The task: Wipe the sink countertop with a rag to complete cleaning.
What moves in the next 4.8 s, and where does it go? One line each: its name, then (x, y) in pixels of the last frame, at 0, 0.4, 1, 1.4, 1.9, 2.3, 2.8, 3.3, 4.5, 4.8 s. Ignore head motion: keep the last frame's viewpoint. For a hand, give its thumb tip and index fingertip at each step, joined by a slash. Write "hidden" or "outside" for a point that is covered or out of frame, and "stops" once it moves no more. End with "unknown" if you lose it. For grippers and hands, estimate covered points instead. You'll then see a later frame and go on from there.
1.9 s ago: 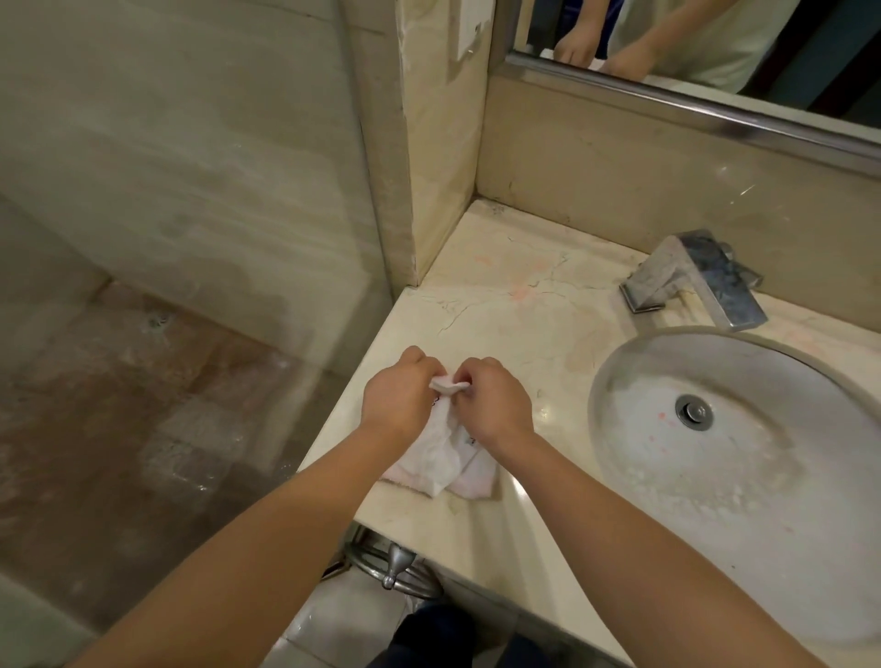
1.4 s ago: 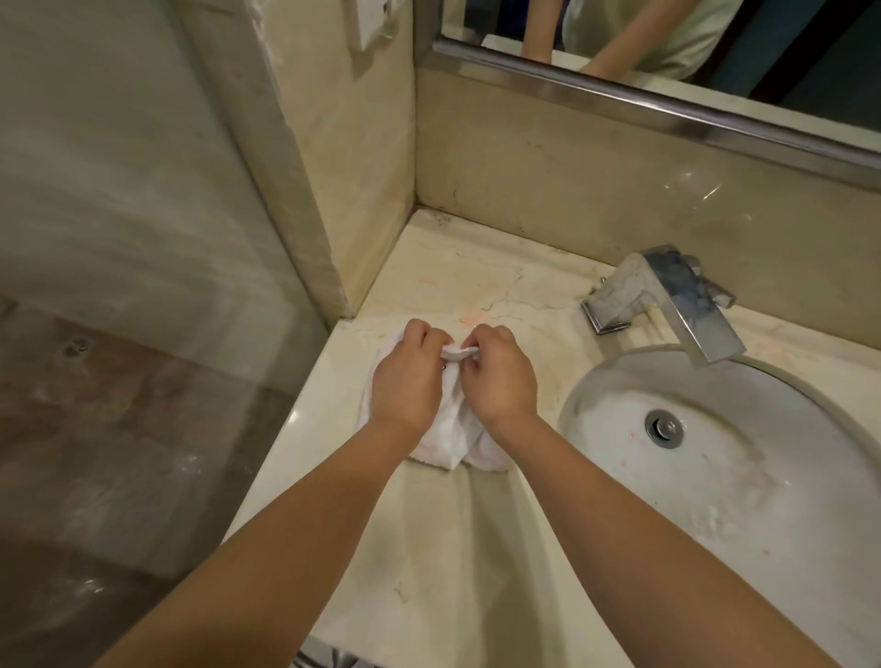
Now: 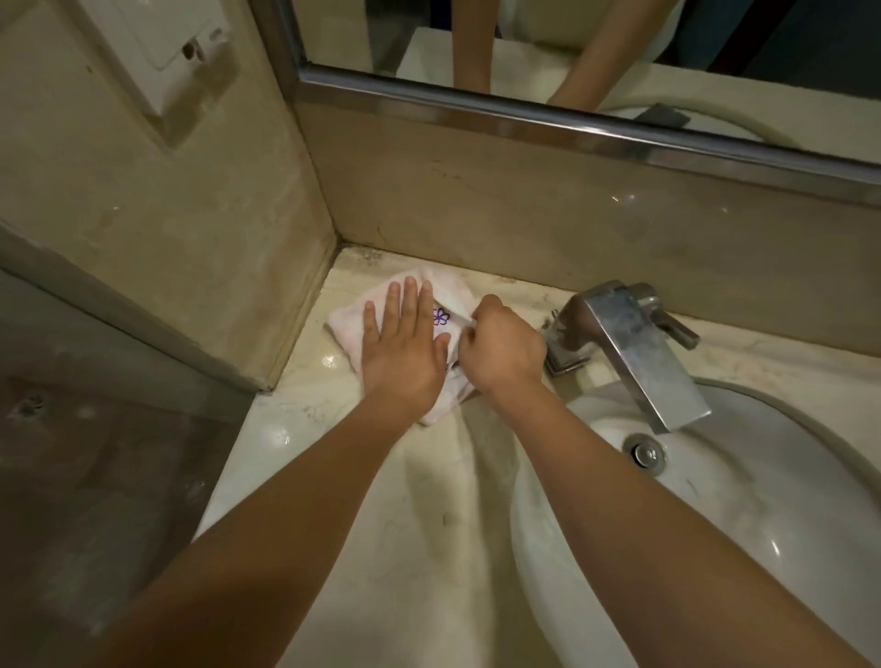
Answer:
pink and white rag: (420, 342) (447, 375) (460, 485) (445, 580) outside outside outside (792, 482) (787, 399) (803, 419)
left hand: (440, 331)/(421, 283) (471, 377)/(467, 325) (477, 493)/(486, 433) (467, 588)/(479, 518) outside/(495, 613) outside/(552, 633) (675, 660)/(640, 631) (798, 434)/(766, 414) (790, 397)/(787, 346) (791, 432)/(814, 373)
right hand: (474, 322)/(483, 313) (494, 386)/(507, 371) (502, 512)/(511, 490) (495, 616)/(501, 585) outside outside outside/(736, 646) (873, 455)/(871, 448) (857, 419)/(856, 415) (871, 451)/(869, 446)

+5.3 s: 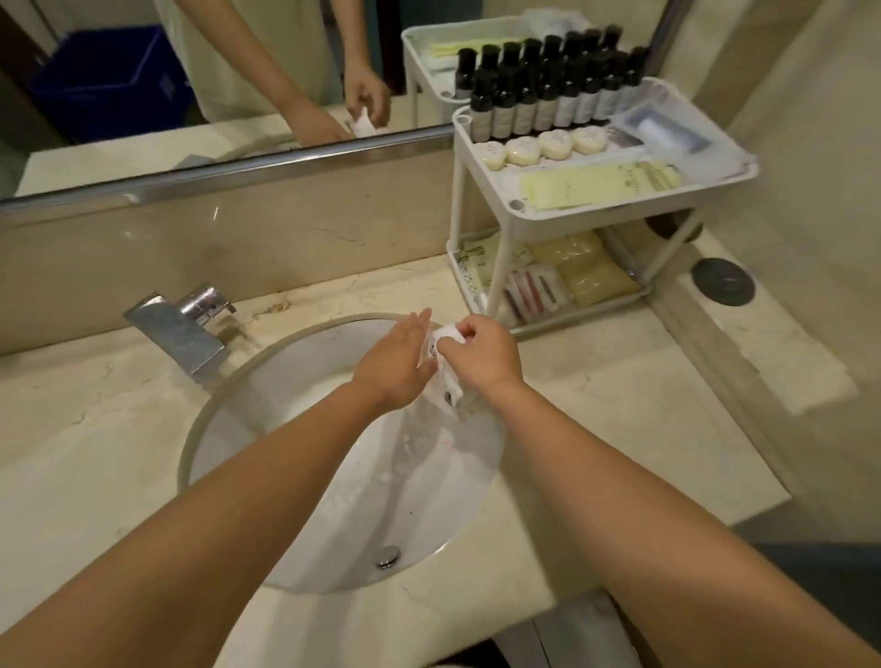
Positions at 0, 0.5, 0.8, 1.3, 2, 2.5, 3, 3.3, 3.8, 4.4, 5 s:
pink and white rag: (443, 365) (530, 472) (578, 515) (576, 496) (620, 491) (622, 547) (573, 653) (572, 579) (556, 553) (592, 519) (673, 461)
left hand: (434, 355)/(426, 308) (519, 436)/(530, 401) (561, 492)/(544, 444) (541, 457)/(530, 418) (582, 435)/(588, 425) (585, 501)/(597, 485) (534, 580)/(527, 563) (528, 531)/(511, 490) (558, 560)/(531, 491) (584, 505)/(564, 455) (668, 443)/(644, 397)
right hand: (441, 341)/(451, 346) (551, 417)/(564, 436) (612, 473)/(623, 485) (605, 452)/(590, 424) (626, 466)/(599, 429) (622, 521)/(626, 505) (610, 593)/(612, 585) (616, 526)/(602, 492) (560, 550)/(544, 491) (605, 502)/(588, 450) (682, 444)/(661, 397)

